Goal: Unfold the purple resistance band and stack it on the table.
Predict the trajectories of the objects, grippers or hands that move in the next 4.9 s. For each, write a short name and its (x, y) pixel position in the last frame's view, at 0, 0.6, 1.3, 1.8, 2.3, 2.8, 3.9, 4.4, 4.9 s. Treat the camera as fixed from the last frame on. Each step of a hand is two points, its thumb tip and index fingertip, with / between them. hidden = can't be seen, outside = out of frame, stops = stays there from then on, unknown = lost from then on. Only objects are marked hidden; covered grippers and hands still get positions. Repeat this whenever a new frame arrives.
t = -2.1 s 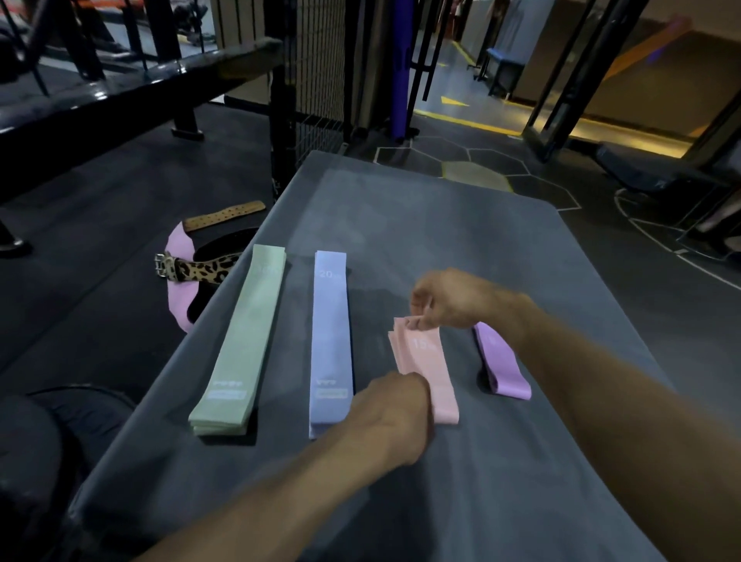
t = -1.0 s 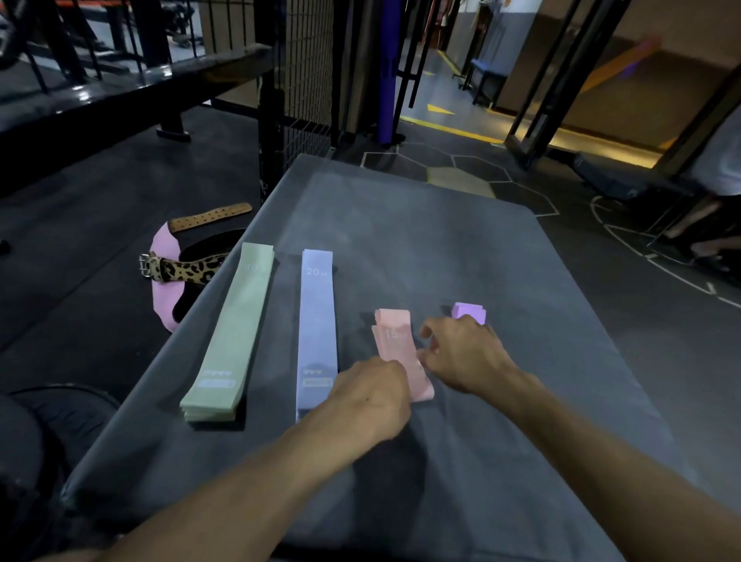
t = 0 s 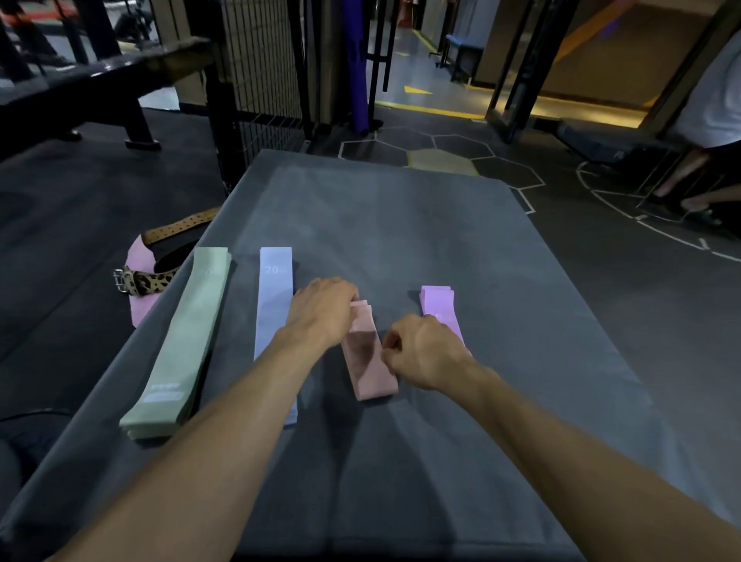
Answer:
pink resistance band stack: (366, 351) (367, 353) (365, 354) (365, 357) (365, 357) (372, 325) stops
blue resistance band stack: (272, 315) (272, 315) (272, 315) (272, 315) (272, 315) (272, 315) (272, 315) (272, 315) (253, 304)
left hand: (348, 307)/(354, 304) (358, 304)/(355, 307) (349, 308)/(351, 313) (352, 313)/(356, 314) (351, 312)/(349, 322) (371, 288)/(382, 287) (337, 297)/(336, 284) (272, 350)/(291, 346) (271, 351)/(297, 338)
right hand: (388, 346)/(389, 353) (388, 350)/(388, 353) (384, 357)/(391, 358) (382, 372)/(391, 362) (383, 374)/(391, 363) (400, 347)/(407, 332) (384, 355)/(396, 344) (301, 252)/(295, 242) (278, 256)/(276, 257)

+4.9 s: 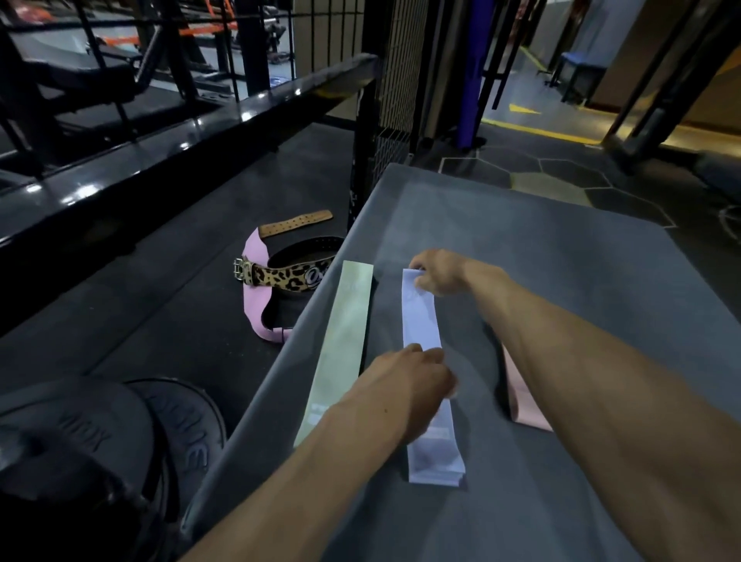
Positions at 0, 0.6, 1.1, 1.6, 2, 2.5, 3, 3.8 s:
blue resistance band stack: (423, 340) (425, 343) (458, 241) (436, 315) (440, 350) (450, 372) stops
left hand: (425, 391)/(452, 382) (417, 395)/(450, 386) (426, 385)/(458, 380) (391, 370)/(403, 352) (403, 372)/(412, 353) (406, 349)/(421, 328) (412, 280)/(407, 283) (430, 269)/(438, 269)
right hand: (423, 282)/(416, 281) (438, 277)/(439, 277) (502, 126)/(487, 124) (470, 312)/(462, 306) (475, 419)/(463, 406) (466, 474)/(451, 447) (464, 496)/(458, 459) (465, 501)/(459, 468)

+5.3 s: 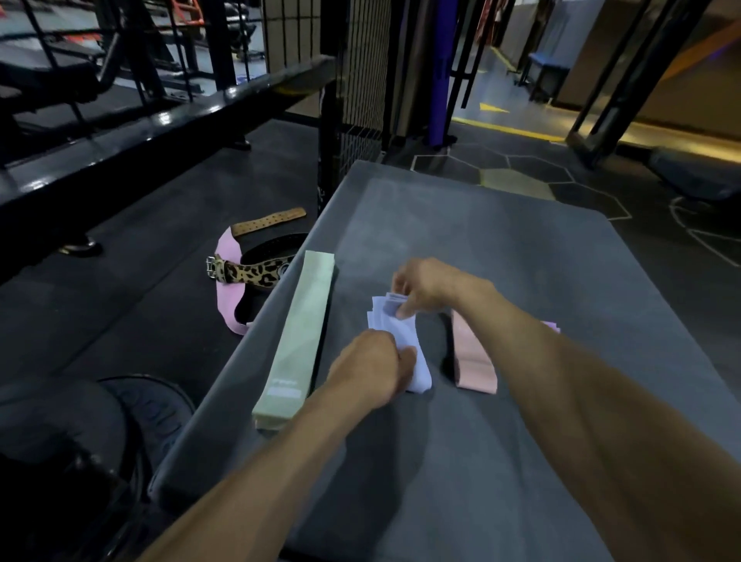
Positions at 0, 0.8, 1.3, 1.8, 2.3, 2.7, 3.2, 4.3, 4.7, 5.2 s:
green resistance band stack: (299, 336) (299, 336) (299, 336) (299, 336) (299, 336) (299, 336) (299, 336) (299, 336) (299, 336) (281, 331)
left hand: (407, 345)/(389, 367) (392, 348)/(377, 353) (394, 339)/(380, 340) (377, 323)/(369, 329) (380, 326)/(379, 329) (384, 328)/(390, 327) (395, 306)/(389, 293) (355, 342)/(360, 346) (285, 346)/(278, 342) (284, 352)/(289, 329)
right hand: (401, 317)/(398, 299) (422, 347)/(416, 351) (421, 339)/(419, 345) (419, 334)/(417, 338) (411, 337)/(412, 337) (413, 336)/(412, 338) (411, 309)/(407, 312) (427, 316)/(430, 318) (356, 271)/(360, 256) (319, 274)/(320, 265)

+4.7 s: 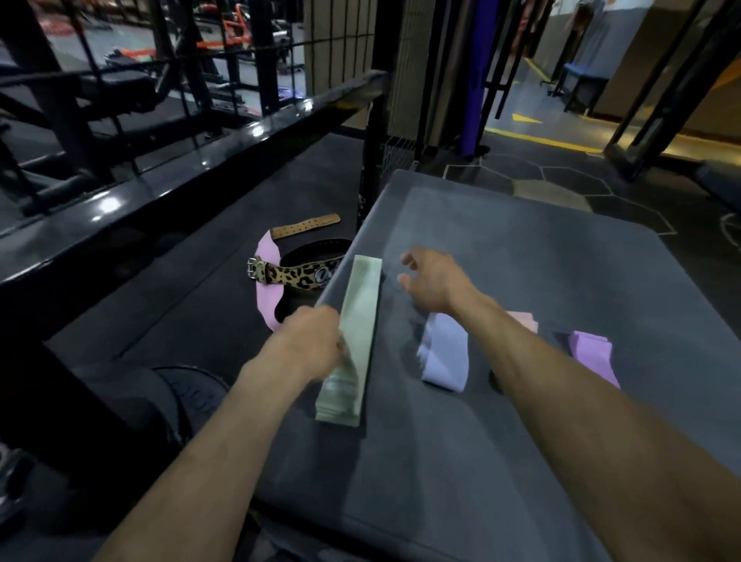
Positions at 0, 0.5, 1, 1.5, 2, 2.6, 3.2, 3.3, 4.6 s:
green resistance band stack: (355, 338) (344, 330) (342, 327) (357, 172) (330, 306) (351, 330) (363, 310) stops
left hand: (337, 343)/(330, 340) (335, 349)/(339, 328) (339, 350)/(341, 329) (328, 328)/(342, 317) (315, 347)/(316, 312) (353, 384)/(344, 361) (359, 327)/(350, 316) (359, 322)/(347, 309) (355, 316)/(340, 332)
right hand: (403, 276)/(407, 261) (364, 277)/(364, 269) (364, 265)/(372, 270) (377, 118)/(386, 99) (356, 312)/(358, 294) (361, 370)/(364, 345) (370, 270)/(372, 268) (370, 276)/(371, 274) (369, 341)/(377, 337)

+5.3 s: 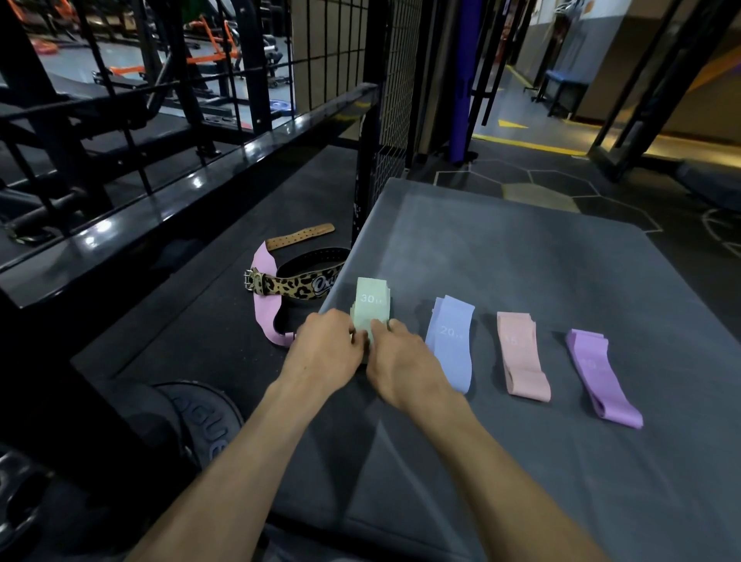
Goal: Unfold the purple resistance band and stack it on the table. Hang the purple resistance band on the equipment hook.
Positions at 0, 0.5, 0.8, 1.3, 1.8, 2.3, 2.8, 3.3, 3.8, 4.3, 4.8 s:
purple resistance band stack: (602, 378) (602, 378) (602, 378) (602, 378) (602, 378) (602, 378) (600, 376) (604, 376) (626, 383) (736, 511) (600, 445)
left hand: (357, 327)/(346, 349) (357, 328)/(339, 352) (357, 328)/(340, 352) (356, 321)/(339, 340) (467, 339)/(461, 345) (580, 401)/(579, 411) (580, 403)/(579, 412) (578, 403)/(573, 408) (557, 393)/(555, 399) (626, 383)/(643, 388) (597, 386)/(633, 450)
right hand: (369, 350)/(375, 338) (370, 355)/(376, 332) (372, 354)/(377, 328) (382, 345)/(386, 305) (676, 377)/(656, 351) (637, 417)/(643, 428) (623, 413)/(636, 437) (619, 412)/(638, 428) (647, 390)/(663, 403) outside (642, 402)/(597, 386)

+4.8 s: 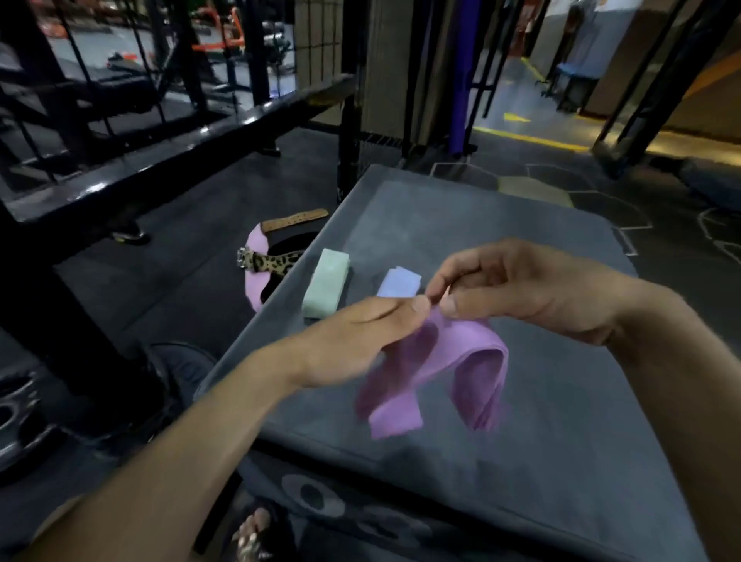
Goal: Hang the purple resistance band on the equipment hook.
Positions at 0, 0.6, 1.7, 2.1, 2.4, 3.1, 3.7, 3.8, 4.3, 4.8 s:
purple resistance band stack: (440, 353) (250, 535) hidden hidden hidden hidden hidden hidden hidden hidden
left hand: (424, 303)/(441, 346) outside unknown
right hand: (446, 310)/(429, 305) (172, 469)/(85, 488) unknown

